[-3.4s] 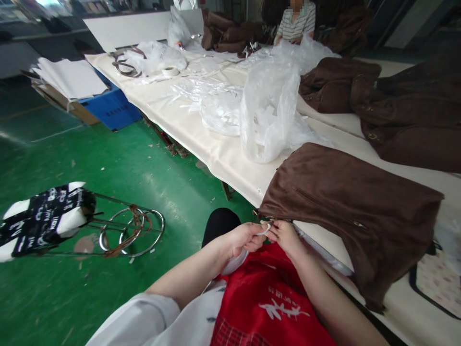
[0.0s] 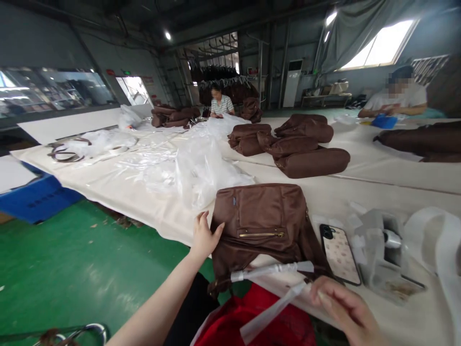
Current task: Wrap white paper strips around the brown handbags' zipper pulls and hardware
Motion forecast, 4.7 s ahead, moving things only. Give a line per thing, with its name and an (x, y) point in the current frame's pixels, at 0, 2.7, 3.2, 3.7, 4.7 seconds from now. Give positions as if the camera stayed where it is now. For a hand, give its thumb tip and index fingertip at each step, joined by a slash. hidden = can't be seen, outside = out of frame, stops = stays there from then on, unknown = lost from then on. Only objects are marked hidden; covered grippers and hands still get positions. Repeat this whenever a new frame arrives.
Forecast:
white paper strip: (274, 311) hidden hidden (241, 315) (241, 315)
white paper strip: hidden hidden (171, 209) (213, 264) (224, 274)
left hand: (221, 222)/(211, 209) (187, 193)/(186, 186) (178, 210)/(174, 216) (221, 255)/(229, 243) (248, 249)/(245, 252)

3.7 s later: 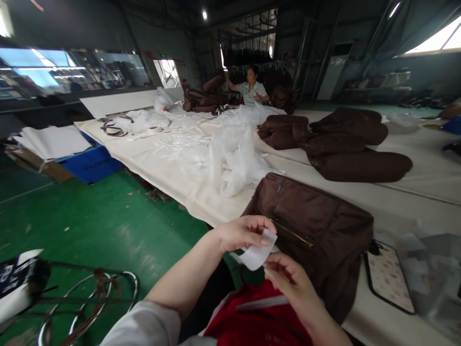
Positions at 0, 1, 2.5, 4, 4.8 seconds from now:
white paper strip: (256, 253) (258, 263) (235, 291) (264, 274) (275, 269)
left hand: (273, 247)/(274, 236) (283, 245)/(280, 248) (265, 282)/(259, 283) (293, 253)/(285, 261) (305, 245)/(299, 252)
right hand: (266, 272)/(261, 262) (314, 255)/(312, 253) (322, 259)/(320, 255) (310, 258)/(309, 244) (309, 253)/(306, 255)

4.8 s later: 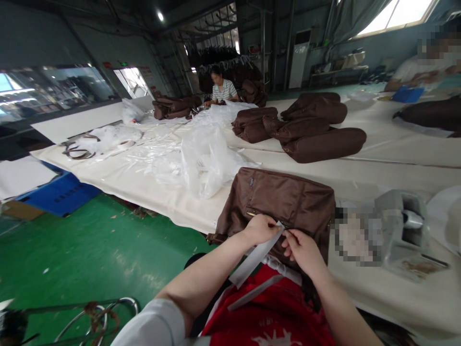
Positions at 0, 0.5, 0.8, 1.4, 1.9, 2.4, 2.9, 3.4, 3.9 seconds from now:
white paper strip: (256, 257) (251, 270) (280, 228) (251, 264) (251, 263) (250, 265) (250, 264) (251, 267) (250, 269)
clear tape piece: hidden hidden hidden hidden hidden (424, 246) (423, 270) (301, 238) (278, 231)
left hand: (280, 228)/(277, 235) (275, 229)/(276, 231) (281, 240)/(281, 234) (276, 228)/(279, 238) (271, 232)/(277, 239) (272, 232)/(277, 240) (273, 231)/(277, 240) (273, 234)/(279, 241) (273, 235)/(278, 242)
right hand: (283, 234)/(282, 237) (281, 230)/(279, 235) (281, 229)/(280, 236) (282, 228)/(280, 233) (394, 241)/(394, 234) (433, 256)/(434, 258) (428, 273)/(424, 278) (303, 238)/(301, 244) (277, 231)/(279, 240)

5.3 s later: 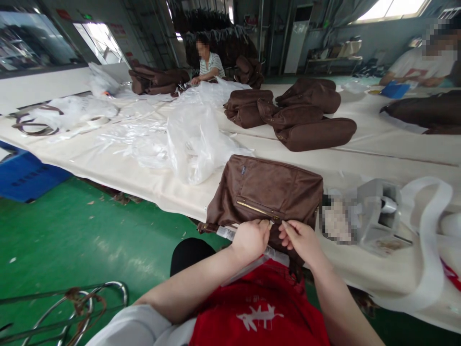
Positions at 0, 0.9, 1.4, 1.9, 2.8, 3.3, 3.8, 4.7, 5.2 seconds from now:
brown handbag: (268, 195) (268, 195) (268, 195) (268, 195) (268, 204) (273, 207) (298, 202) (403, 116) (403, 116)
white paper strip: (269, 225) (234, 248) (273, 227) (237, 276) (421, 108) stops
left hand: (269, 230)/(271, 232) (267, 240)/(270, 223) (268, 231)/(270, 235) (270, 231)/(266, 236) (209, 187)/(210, 196) stops
right hand: (280, 223)/(278, 232) (279, 223)/(275, 237) (273, 228)/(273, 236) (270, 224)/(271, 234) (308, 226)/(315, 237) (294, 220)/(291, 221) (358, 162)/(342, 157) (333, 134)/(331, 142) (294, 134)/(293, 139)

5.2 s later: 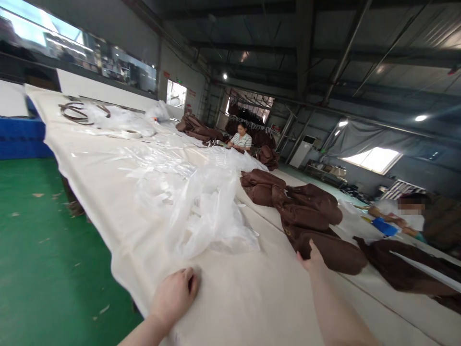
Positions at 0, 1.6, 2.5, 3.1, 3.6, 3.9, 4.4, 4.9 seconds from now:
brown handbag: (328, 251) outside (253, 342) outside stops
left hand: (196, 276)/(191, 288) outside/(193, 317) (211, 293)/(201, 274) outside outside outside outside outside
right hand: (307, 241)/(303, 244) (353, 305)/(341, 304) outside outside outside outside outside outside

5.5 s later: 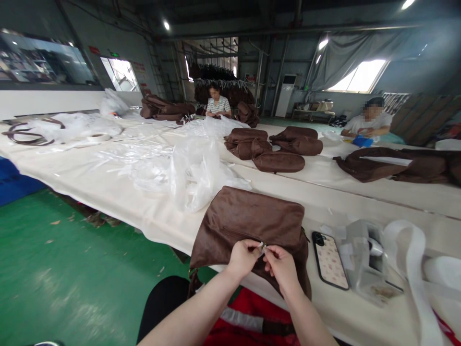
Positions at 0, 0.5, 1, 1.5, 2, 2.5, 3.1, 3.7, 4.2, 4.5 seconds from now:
clear tape piece: hidden hidden hidden hidden hidden hidden (391, 272) (386, 294) (321, 272) (264, 252)
right hand: (264, 249)/(262, 251) (266, 248)/(263, 251) (263, 249)/(263, 258) (265, 247)/(265, 258) (304, 253)/(298, 253) (394, 282)/(392, 281) (394, 285)/(397, 287) (389, 299)/(387, 303) (323, 277)/(322, 284) (264, 251)/(265, 258)

